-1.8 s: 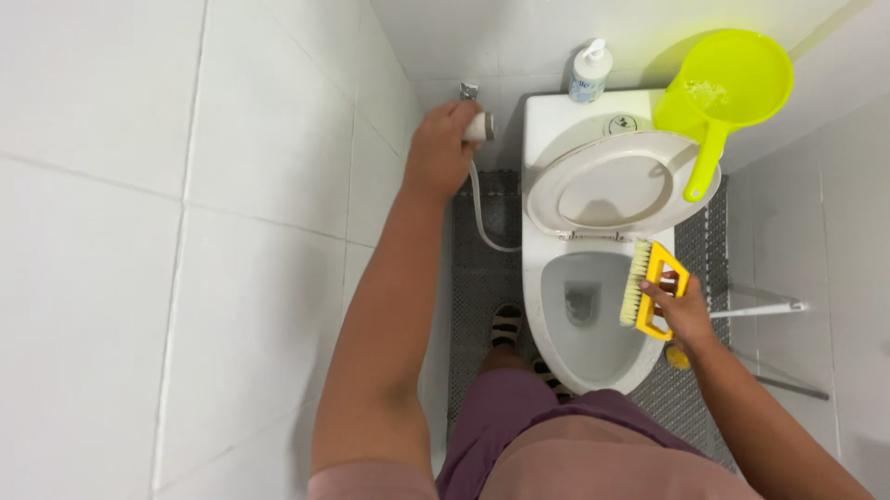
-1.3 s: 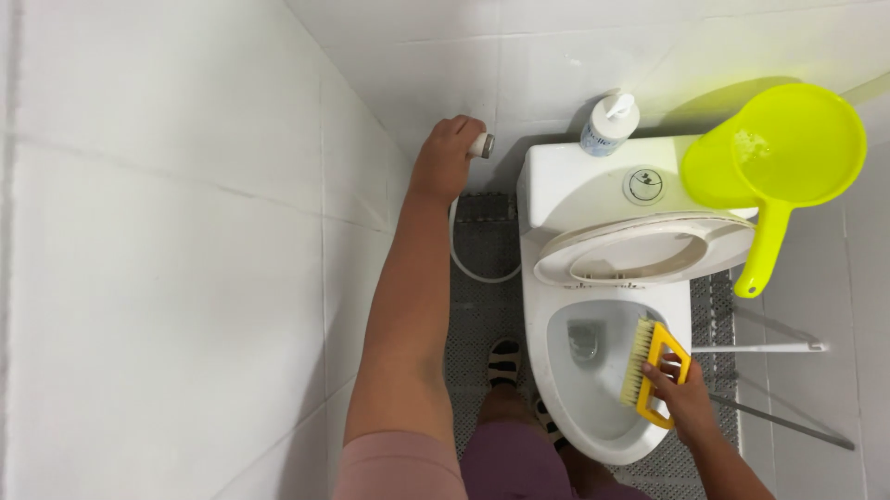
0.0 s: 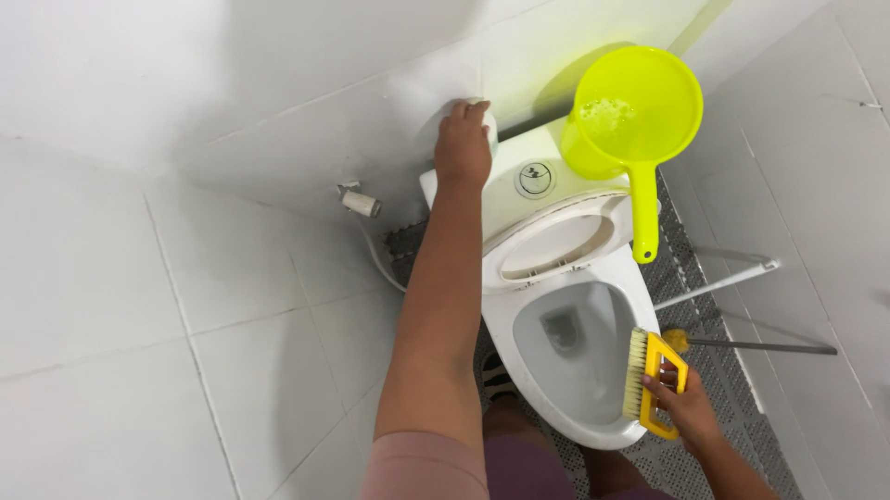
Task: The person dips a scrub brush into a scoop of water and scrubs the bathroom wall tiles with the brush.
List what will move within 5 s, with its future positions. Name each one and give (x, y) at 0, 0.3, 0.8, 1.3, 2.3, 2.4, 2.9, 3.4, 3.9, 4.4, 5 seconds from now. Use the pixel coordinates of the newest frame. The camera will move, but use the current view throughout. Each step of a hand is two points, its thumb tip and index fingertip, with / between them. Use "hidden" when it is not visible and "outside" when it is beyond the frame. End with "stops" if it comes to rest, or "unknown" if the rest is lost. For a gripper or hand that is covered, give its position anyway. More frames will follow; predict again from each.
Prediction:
yellow scrub brush: (655, 383) (658, 386) (665, 380) (757, 353) (715, 456) (715, 466) (643, 445) (610, 417) (622, 434) (616, 426) (652, 482)
lime green water scoop: (633, 122) (633, 122) (633, 122) (638, 150) (737, 365) (723, 367) (650, 387) (597, 362) (617, 375) (607, 364) (696, 419)
white pump bottle: (485, 125) (475, 152) (477, 177) (479, 200) stops
left hand: (484, 129)/(486, 101) (459, 148)/(464, 137) (505, 179)/(506, 149) (669, 214)/(655, 213) (703, 468)/(677, 420) (686, 472)/(662, 425) (614, 466)/(598, 429) (588, 447)/(565, 410) (597, 456)/(577, 417) (590, 451)/(568, 414) (650, 492)/(632, 457)
right hand: (645, 377)/(663, 368) (647, 381)/(667, 371) (657, 375)/(672, 366) (759, 351)/(767, 340) (730, 482)/(713, 445) (725, 471)/(718, 442) (577, 338)/(589, 345) (615, 247)/(586, 253) (586, 365)/(600, 367) (620, 427)/(607, 413) (665, 495)/(661, 471)

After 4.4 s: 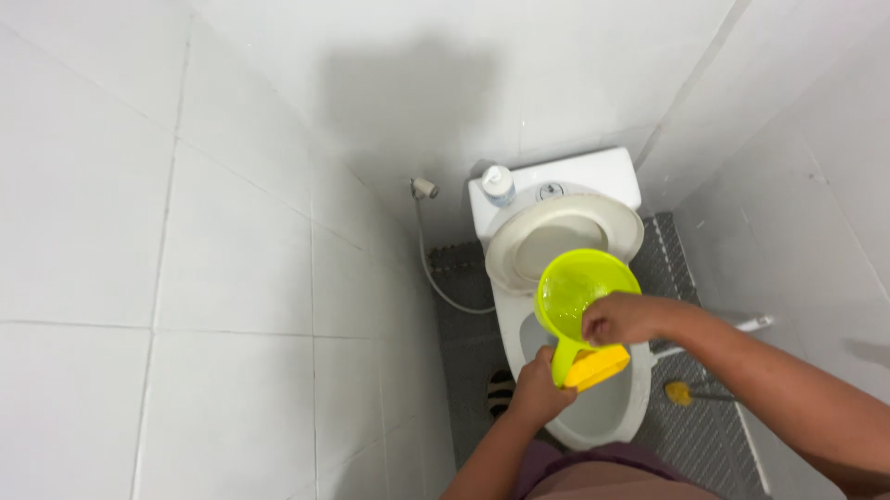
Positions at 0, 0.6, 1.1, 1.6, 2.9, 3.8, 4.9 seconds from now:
yellow scrub brush: (597, 367) (638, 441) outside outside outside (707, 112) outside
lime green water scoop: (584, 299) (671, 369) (788, 459) (793, 466) (754, 446) hidden hidden
left hand: (574, 388)/(557, 358) (635, 449)/(619, 420) outside/(714, 494) outside outside/(742, 480) outside outside
right hand: (591, 343)/(583, 337) (651, 455)/(645, 429) outside outside/(791, 486) outside (679, 120)/(721, 113) outside

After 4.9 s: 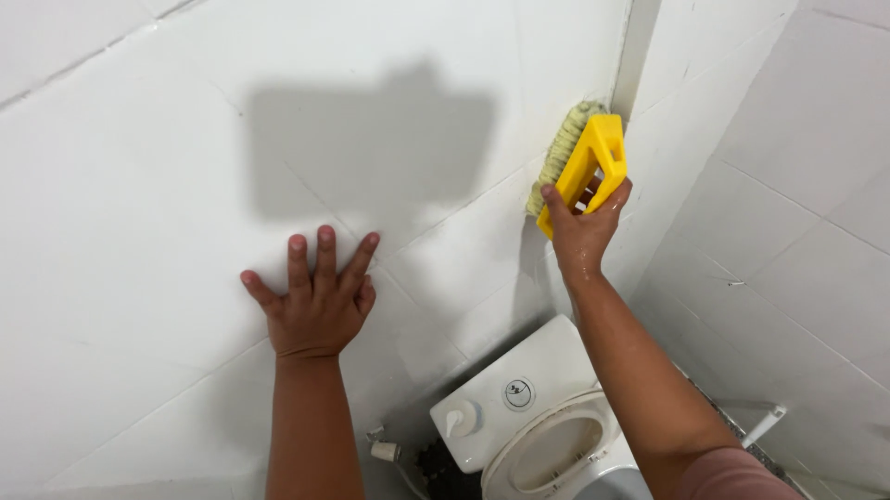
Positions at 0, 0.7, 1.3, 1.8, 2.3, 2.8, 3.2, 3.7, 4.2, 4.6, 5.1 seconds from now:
yellow scrub brush: (578, 167) (567, 246) (588, 195) (587, 191) (576, 187) (568, 206) (586, 226) (576, 254) (569, 265) (580, 263) (565, 293)
left hand: (361, 273)/(375, 235) (359, 280)/(378, 239) (363, 283)/(382, 241) (351, 289)/(372, 243) (344, 290)/(366, 247) (340, 290)/(364, 246) (332, 290)/(358, 244) (333, 289)/(358, 238) (343, 286)/(362, 239) (345, 293)/(362, 241) (350, 285)/(367, 233)
right hand: (547, 196)/(600, 180) (543, 248)/(587, 234) (558, 219)/(621, 197) (553, 217)/(611, 194) (539, 219)/(599, 197) (539, 230)/(610, 210) (561, 246)/(612, 233) (552, 271)/(608, 258) (542, 279)/(594, 266) (559, 278)/(604, 271) (554, 292)/(582, 291)

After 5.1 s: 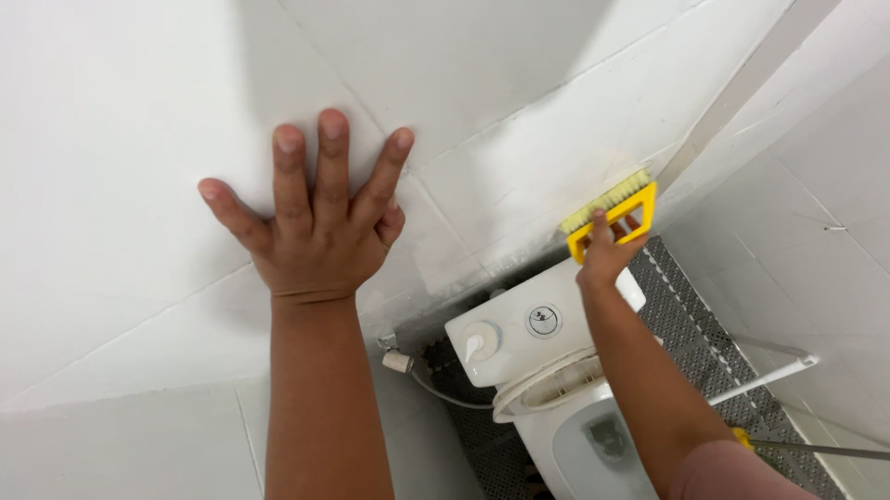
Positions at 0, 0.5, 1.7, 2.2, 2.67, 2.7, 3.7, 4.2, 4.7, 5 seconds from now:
yellow scrub brush: (610, 217) (589, 228) (729, 36) (756, 47) (727, 105) (725, 105) (599, 223) (578, 240) (601, 233) (580, 251)
left hand: (367, 210)/(401, 129) (345, 211)/(394, 142) (369, 222)/(375, 163) (362, 233)/(369, 174) (358, 230)/(363, 170) (359, 231)/(364, 172) (387, 222)/(398, 150) (394, 223)/(399, 142) stops
right hand: (599, 214)/(631, 216) (577, 230)/(619, 225) (662, 86)/(811, 23) (665, 103)/(802, 55) (650, 143)/(754, 119) (665, 137)/(776, 118) (585, 229)/(633, 225) (572, 236)/(606, 231) (616, 218)/(616, 218) (591, 233)/(579, 235)

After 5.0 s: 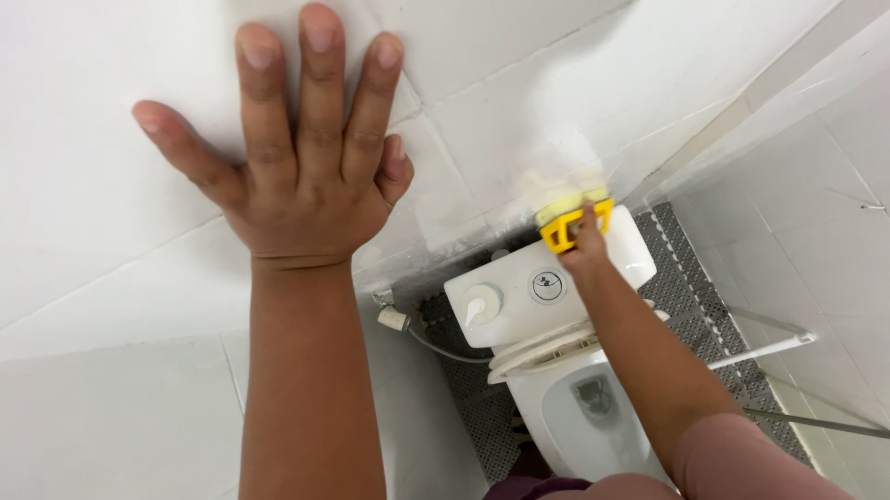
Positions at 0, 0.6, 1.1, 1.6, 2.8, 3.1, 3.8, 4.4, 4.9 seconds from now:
yellow scrub brush: (576, 219) (554, 218) (534, 225) (529, 241) (536, 218) (629, 134) (497, 216) (561, 183) (614, 152)
left hand: (373, 155)/(384, 37) (330, 155)/(358, 57) (309, 155)/(354, 68) (303, 160)/(352, 73) (286, 152)/(333, 64) (281, 165)/(331, 71) (290, 156)/(336, 73) (300, 152)/(343, 67) (340, 149)/(355, 28)
right hand: (591, 201)/(577, 203) (576, 202)/(555, 203) (548, 211)/(531, 213) (540, 216)/(521, 223) (544, 202)/(534, 197) (588, 163)/(648, 154) (485, 240)/(511, 205) (531, 204)/(601, 184) (575, 175)/(658, 154)

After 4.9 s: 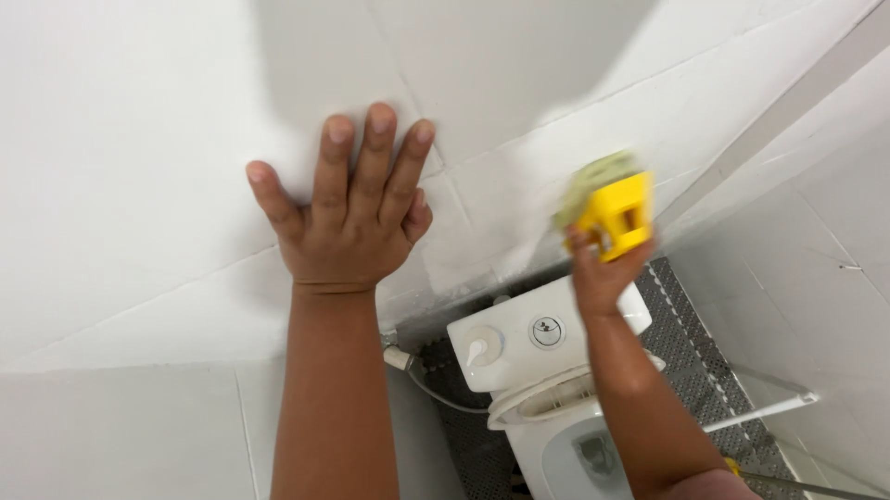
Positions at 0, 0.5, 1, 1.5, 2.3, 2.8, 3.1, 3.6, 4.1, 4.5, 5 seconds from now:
yellow scrub brush: (609, 207) (678, 150) (742, 108) (780, 96) (568, 218) (613, 215) (551, 244) (555, 254) (565, 251) (596, 253) (576, 261)
left hand: (396, 202)/(418, 122) (398, 199)/(422, 127) (392, 200)/(416, 131) (391, 204)/(412, 136) (397, 197)/(419, 125) (390, 201)/(418, 125) (389, 202)/(415, 127) (393, 203)/(419, 128) (376, 202)/(414, 125) (375, 201)/(410, 138) (362, 199)/(407, 136)
right hand: (576, 226)/(648, 210) (633, 178)/(732, 160) (688, 136)/(790, 112) (707, 126)/(800, 114) (545, 242)/(597, 214) (580, 232)/(639, 215) (526, 265)/(577, 242) (542, 263)/(607, 252) (549, 260)/(593, 251) (595, 245)/(598, 246) (581, 252)/(576, 249)

